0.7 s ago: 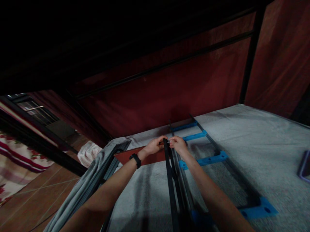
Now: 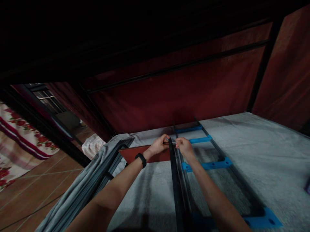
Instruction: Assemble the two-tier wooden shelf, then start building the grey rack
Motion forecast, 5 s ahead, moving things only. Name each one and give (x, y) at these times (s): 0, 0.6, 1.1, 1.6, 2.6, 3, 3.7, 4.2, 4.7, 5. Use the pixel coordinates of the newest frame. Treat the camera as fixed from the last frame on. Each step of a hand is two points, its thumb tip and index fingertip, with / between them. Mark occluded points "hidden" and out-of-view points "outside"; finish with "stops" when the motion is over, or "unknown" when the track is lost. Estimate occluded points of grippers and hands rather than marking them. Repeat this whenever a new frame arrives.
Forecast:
two-tier wooden shelf with black metal frame: (152, 179) (152, 180) (151, 180) (150, 179) (147, 181) (147, 184) (148, 187) stops
right hand: (177, 141)/(175, 143) (175, 142)/(175, 143) (175, 142)/(174, 144) (173, 141)/(172, 145) stops

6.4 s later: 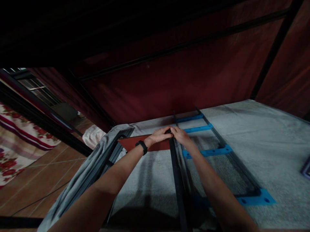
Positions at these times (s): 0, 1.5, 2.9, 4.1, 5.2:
two-tier wooden shelf with black metal frame: (148, 172) (148, 172) (144, 176) stops
left hand: (172, 136)/(173, 130) (169, 136)/(170, 136) (164, 133)/(165, 132) (164, 135)/(165, 133) (164, 136)/(166, 135)
right hand: (171, 129)/(170, 134) (176, 145)/(173, 144) (171, 142)/(170, 144) (171, 140)/(170, 145) (170, 142)/(172, 148)

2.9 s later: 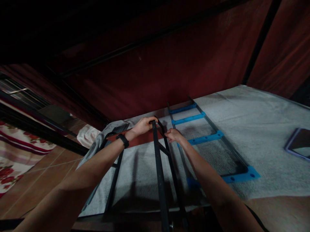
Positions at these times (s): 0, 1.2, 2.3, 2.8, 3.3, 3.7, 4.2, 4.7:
right hand: (165, 133)/(165, 136) (165, 132)/(165, 137) (165, 134)/(167, 140) (165, 135)/(166, 140) (165, 136)/(166, 140) (165, 137)/(166, 141) (166, 136)/(166, 140) (166, 141)/(165, 141)

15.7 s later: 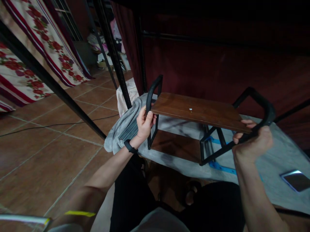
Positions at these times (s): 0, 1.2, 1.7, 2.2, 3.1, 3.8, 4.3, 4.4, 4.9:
two-tier wooden shelf with black metal frame: (189, 127) (195, 125) (190, 123) (184, 124) stops
small metal hex key: hidden hidden hidden (254, 129) (262, 128) (256, 126) stops
left hand: (152, 110)/(153, 106) (159, 115)/(156, 107) (153, 109)/(151, 105) (148, 107)/(147, 103) (152, 110)/(150, 104) (150, 107)/(148, 102) stops
right hand: (266, 129)/(248, 129) (269, 139)/(259, 131) (259, 138)/(246, 129) (248, 135)/(242, 133) (255, 136)/(248, 138) (250, 133)/(243, 139) (253, 132)/(245, 137) stops

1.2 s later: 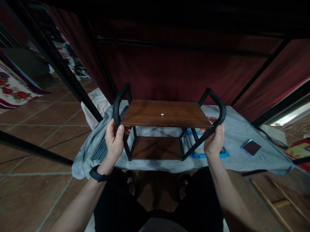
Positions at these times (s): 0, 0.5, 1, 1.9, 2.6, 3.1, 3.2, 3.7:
two-tier wooden shelf with black metal frame: (162, 128) (157, 127) (155, 128) stops
left hand: (123, 126)/(121, 118) (115, 121)/(115, 117) (111, 120)/(110, 115) (115, 122)/(114, 116) (113, 120)/(111, 114) stops
right hand: (219, 125)/(213, 120) (213, 126)/(204, 121) (206, 126)/(203, 125) (210, 125)/(207, 128) (206, 124)/(204, 130) stops

